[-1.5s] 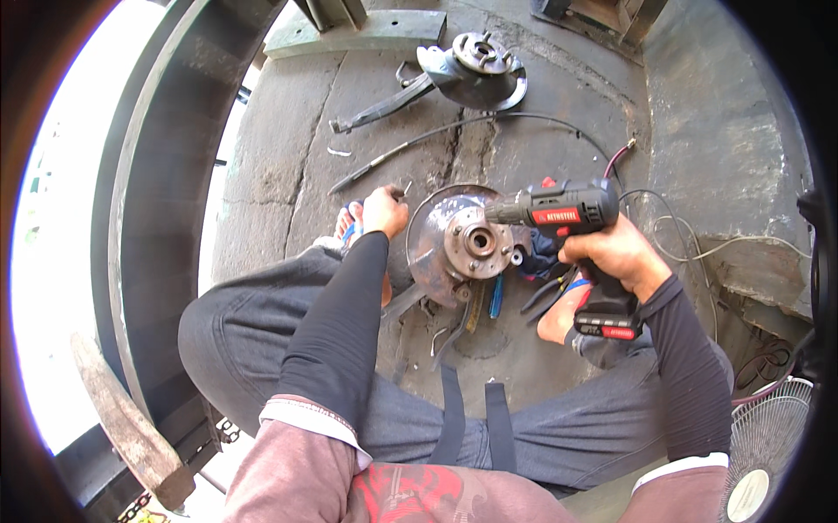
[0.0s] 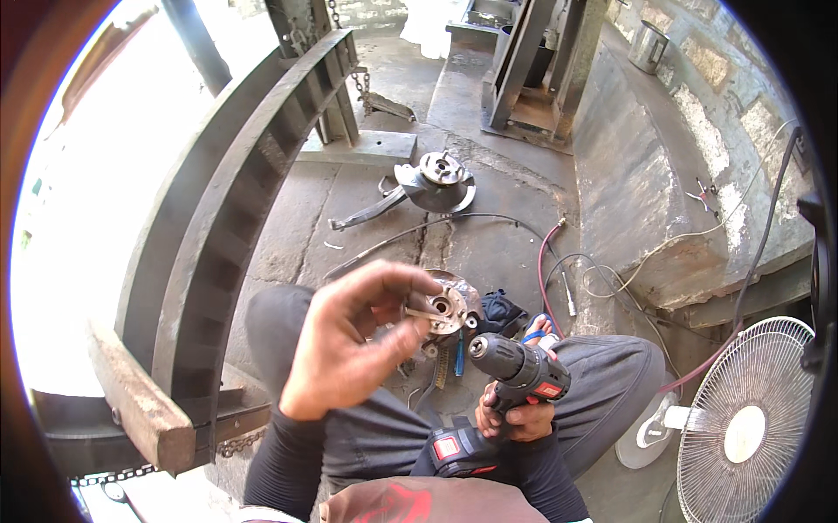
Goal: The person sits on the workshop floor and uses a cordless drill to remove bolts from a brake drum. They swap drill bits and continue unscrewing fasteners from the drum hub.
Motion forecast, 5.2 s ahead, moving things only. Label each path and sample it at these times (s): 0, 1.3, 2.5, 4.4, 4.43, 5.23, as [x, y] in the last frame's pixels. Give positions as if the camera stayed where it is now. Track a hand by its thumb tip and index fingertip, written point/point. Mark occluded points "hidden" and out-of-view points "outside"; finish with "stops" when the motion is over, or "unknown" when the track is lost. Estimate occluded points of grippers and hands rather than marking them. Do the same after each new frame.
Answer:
black and red cordless drill: [526, 373] [505, 381] [489, 387] [480, 382] stops
small wire brush drill bit: [419, 312] [421, 342] [436, 368] [422, 371] stops
left hand: [430, 321]/[437, 283] [424, 361]/[460, 320] [441, 378]/[461, 339] [426, 380]/[436, 354] stops
right hand: [514, 420]/[485, 398] [515, 422]/[531, 401] [467, 404]/[471, 351] [451, 402]/[467, 349] stops

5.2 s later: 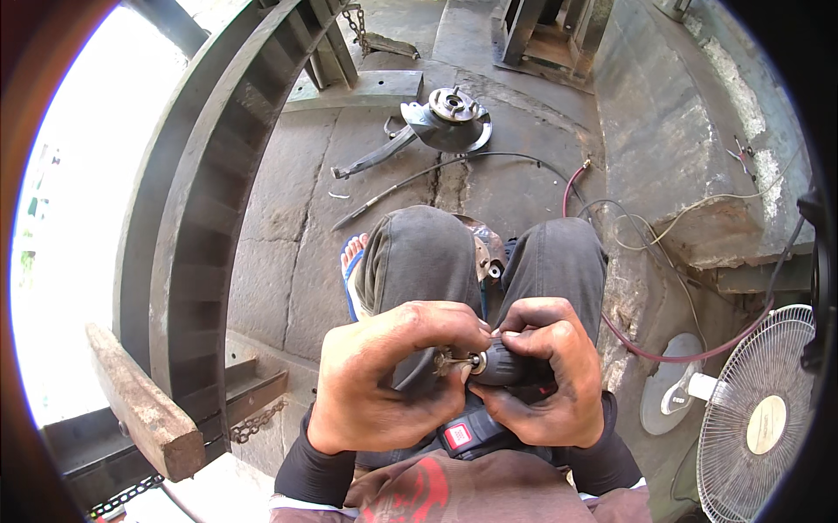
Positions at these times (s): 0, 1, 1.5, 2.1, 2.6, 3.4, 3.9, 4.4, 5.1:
black and red cordless drill: [516, 369] [502, 371] [507, 364] [505, 368] [480, 348] [580, 253] [530, 256] [515, 241] [503, 253]
small wire brush drill bit: [448, 360] [430, 362] [448, 356] [452, 369] [410, 318] [474, 206] hidden hidden hidden
left hand: [453, 369]/[466, 339] [494, 414]/[488, 332] [520, 386]/[475, 342] [511, 397]/[482, 334] [478, 359]/[462, 301] [509, 263]/[501, 256] [542, 244]/[530, 243] [531, 229]/[521, 231] [492, 233]/[472, 243]
right hand: [480, 385]/[506, 335] [492, 385]/[501, 330] [479, 385]/[513, 326] [475, 392]/[506, 329] [471, 368]/[503, 310] [549, 321]/[553, 278] [522, 293]/[522, 274] [519, 274]/[519, 262] [519, 279]/[524, 263]

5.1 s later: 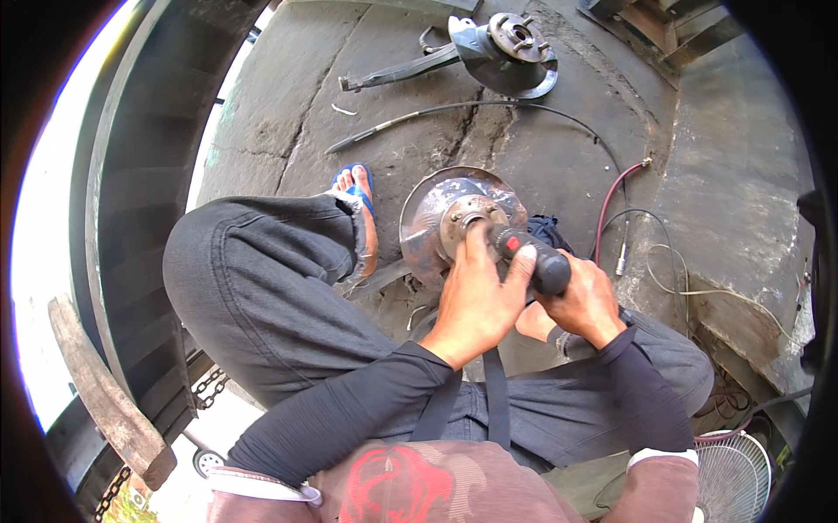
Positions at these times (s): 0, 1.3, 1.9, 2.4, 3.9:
black and red cordless drill: [532, 258] [517, 276] stops
left hand: [532, 245]/[499, 233] [523, 313]/[506, 251] stops
right hand: [538, 287]/[549, 269] [533, 308]/[539, 275] [531, 306]/[537, 274] [535, 305]/[537, 273] [539, 303]/[540, 274]

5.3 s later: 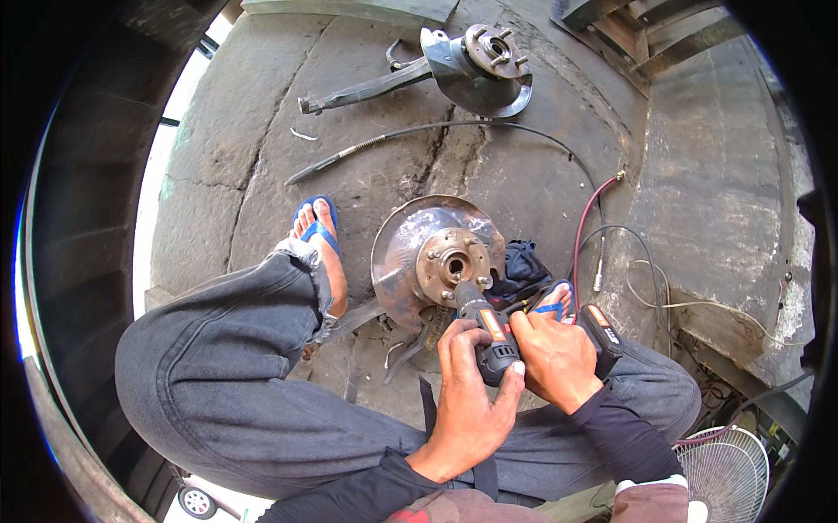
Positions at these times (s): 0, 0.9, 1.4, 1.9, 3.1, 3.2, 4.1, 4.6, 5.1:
black and red cordless drill: [495, 343] [496, 340] [508, 335] [531, 326] [530, 320] [530, 320] [530, 314] [530, 293] [533, 260]
left hand: [515, 369]/[488, 338] [518, 370]/[494, 338] [534, 364]/[514, 330] [549, 357]/[536, 319] [556, 355]/[538, 316] [556, 355]/[540, 316] [553, 349]/[539, 306] [556, 336]/[543, 280] [562, 314]/[546, 246]
right hand: [516, 352]/[524, 333] [522, 345]/[528, 331] [533, 339]/[536, 322] [547, 326]/[545, 306] [555, 329]/[548, 307] [554, 330]/[549, 308] [550, 322]/[546, 298] [545, 310]/[543, 281] [531, 286]/[531, 259]

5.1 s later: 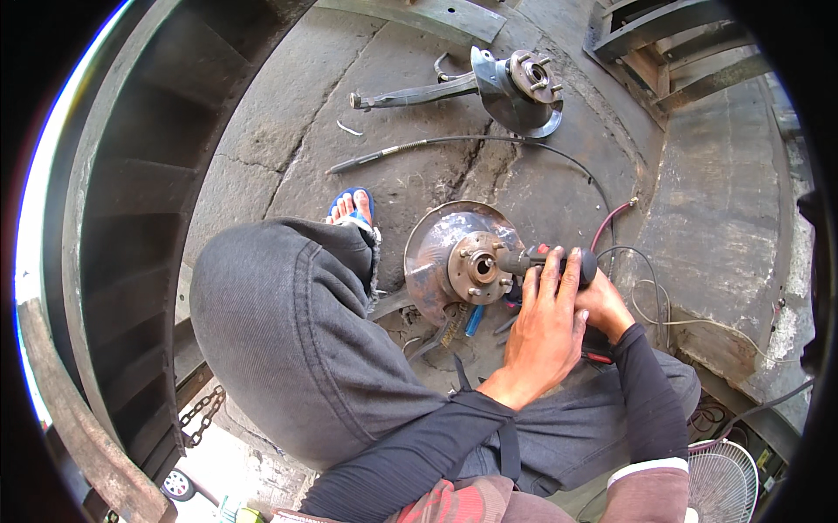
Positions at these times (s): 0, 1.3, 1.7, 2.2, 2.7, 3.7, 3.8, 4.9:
black and red cordless drill: [555, 265] [556, 266] [555, 266] [555, 270] [552, 267] [543, 267] [542, 267] [507, 339]
left hand: [578, 313]/[571, 252] [581, 315]/[573, 252] [584, 318]/[583, 257] [584, 327]/[587, 268] [577, 324]/[580, 261] [568, 326]/[559, 258] [568, 326]/[559, 259] [508, 306]/[504, 313]
right hand: [550, 290]/[551, 267] [549, 293]/[549, 266] [551, 290]/[550, 270] [556, 296]/[553, 281] [542, 295]/[539, 275] [532, 297]/[536, 277] [533, 298]/[538, 277] [531, 347]/[534, 323]

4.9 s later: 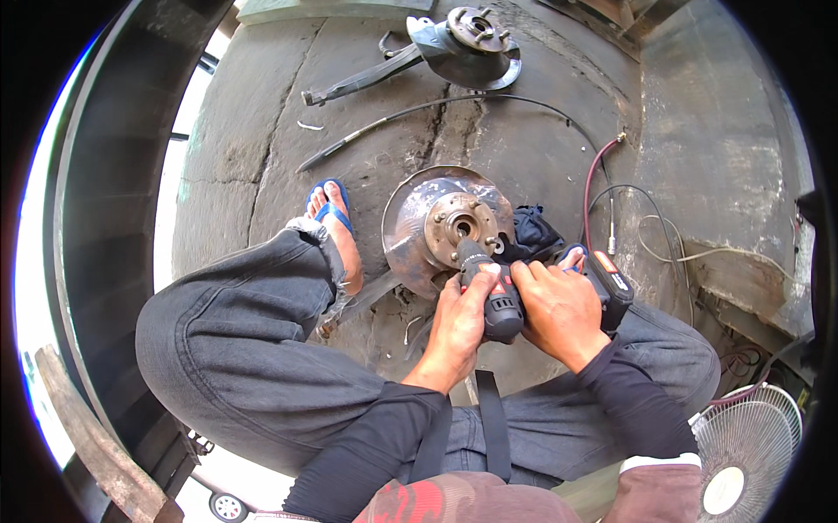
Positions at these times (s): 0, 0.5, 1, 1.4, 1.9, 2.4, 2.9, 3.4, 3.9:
right hand: [529, 306]/[525, 279] [522, 295]/[522, 279] [522, 300]/[522, 276] [522, 286]/[522, 275] [522, 284]/[525, 278] [522, 282]/[523, 274] [517, 277]/[521, 271] [524, 282]/[528, 277] [529, 288]/[530, 277]

